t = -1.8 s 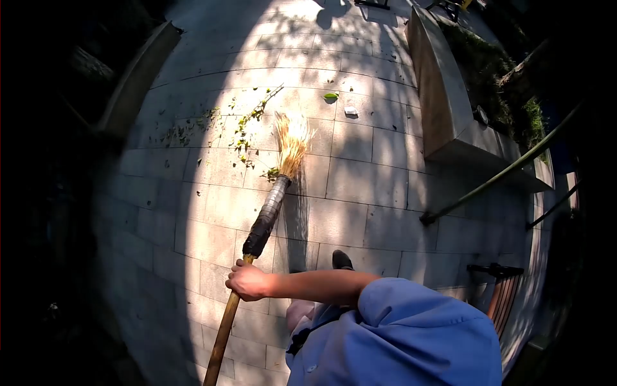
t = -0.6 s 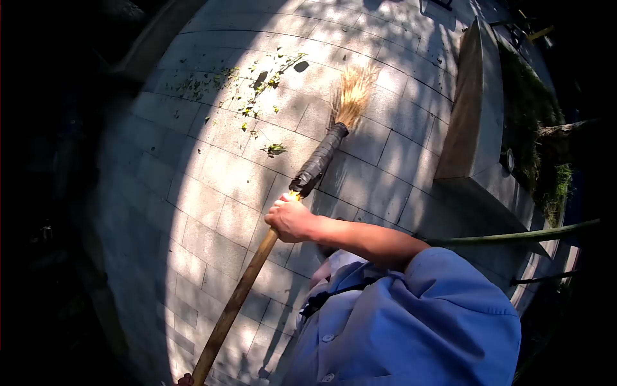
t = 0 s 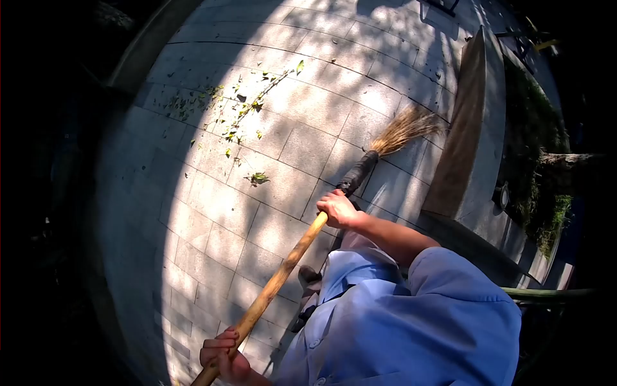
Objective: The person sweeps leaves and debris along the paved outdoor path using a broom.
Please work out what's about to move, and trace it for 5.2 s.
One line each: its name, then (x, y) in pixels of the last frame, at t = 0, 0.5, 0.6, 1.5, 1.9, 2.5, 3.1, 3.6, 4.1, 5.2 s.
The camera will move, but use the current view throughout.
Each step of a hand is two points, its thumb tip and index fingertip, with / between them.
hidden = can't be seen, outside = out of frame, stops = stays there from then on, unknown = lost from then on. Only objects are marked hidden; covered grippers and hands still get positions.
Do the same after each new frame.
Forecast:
straw broom with wooden handle: (346, 187) (342, 110) (368, 103) (440, 50) (457, 39) outside outside outside outside outside
left hand: (224, 353)/(226, 351) (133, 309)/(142, 307) (141, 280)/(150, 279) unknown
right hand: (322, 215)/(324, 212) (315, 146)/(317, 143) (330, 141)/(332, 139) unknown

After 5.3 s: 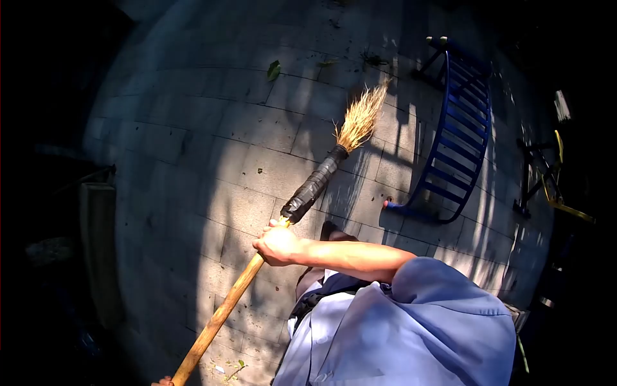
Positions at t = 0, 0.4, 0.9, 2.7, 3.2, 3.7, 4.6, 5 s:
straw broom with wooden handle: (359, 193) (378, 136) (307, 99) (343, 99) (334, 66) (354, 75) (361, 23) (372, 34)

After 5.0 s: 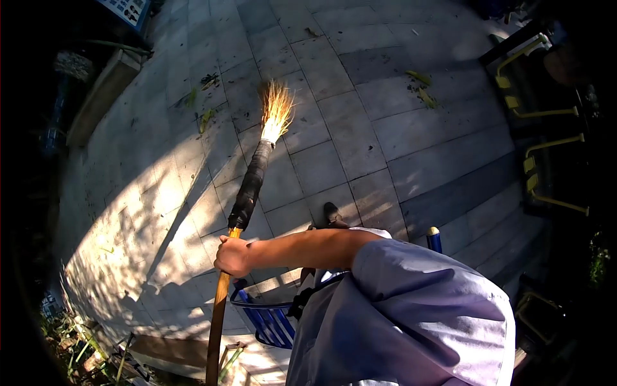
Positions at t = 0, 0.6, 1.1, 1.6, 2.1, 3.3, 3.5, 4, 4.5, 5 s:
straw broom with wooden handle: (239, 219) (416, 171) (420, 114) (319, 157) (466, 116) (433, 56) (472, 35) (460, 30) (468, 33) (499, 23)
left hand: outside (357, 183)/(358, 187) (366, 208)/(363, 214) outside/(387, 380) (385, 202)/(385, 205) (488, 166)/(489, 164) (462, 39)/(463, 44) (518, 49)/(517, 55) (564, 99)/(563, 101) (508, 31)/(507, 33)
right hand: (237, 270)/(233, 264) (429, 166)/(432, 165) (394, 149)/(394, 147) (317, 213)/(314, 212) (438, 147)/(437, 144) (438, 74)/(437, 72) (458, 62)/(456, 60) (456, 58)/(453, 57) (476, 59)/(475, 58) (489, 43)/(487, 40)

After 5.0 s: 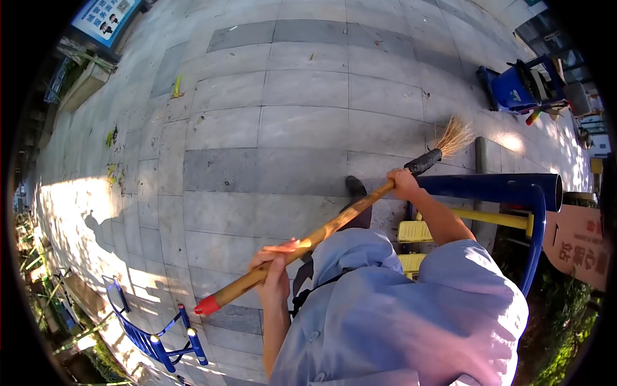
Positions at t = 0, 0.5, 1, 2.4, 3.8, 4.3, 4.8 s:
straw broom with wooden handle: (412, 169) (350, 126) (300, 121) (381, 48) outside outside outside
left hand: (279, 260)/(279, 260) (273, 322)/(277, 317) (203, 371)/(205, 366) (334, 177)/(341, 179) (522, 58)/(521, 67) outside outside
right hand: (388, 189)/(388, 183) (333, 176)/(329, 173) (302, 167)/(301, 165) (388, 76)/(385, 75) (396, 28)/(395, 27) (420, 9)/(418, 7) (387, 3)/(386, 2)

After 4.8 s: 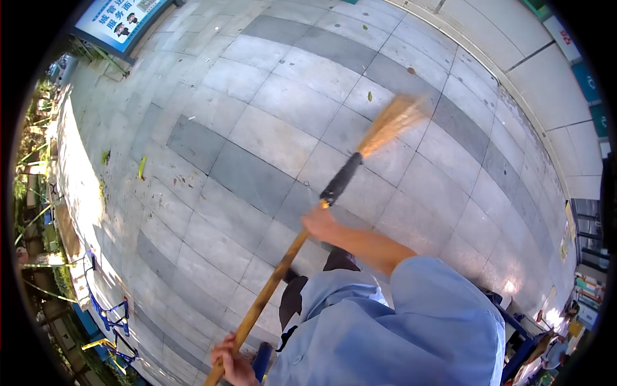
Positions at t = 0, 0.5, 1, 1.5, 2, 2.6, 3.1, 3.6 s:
straw broom with wooden handle: (329, 196) (354, 151) (379, 106) (238, 72) (308, 31) (255, 8) (188, 15) outside

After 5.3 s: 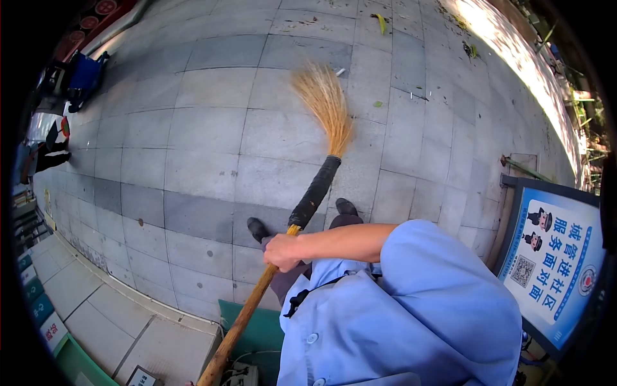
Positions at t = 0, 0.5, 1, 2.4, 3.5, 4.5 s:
straw broom with wooden handle: (299, 219) (448, 157) (240, 139) outside (494, 20) hidden
left hand: outside (281, 354)/(293, 350) outside unknown
right hand: (281, 266)/(278, 262) (405, 192)/(405, 188) (244, 211)/(240, 208) outside (452, 26)/(456, 26) unknown

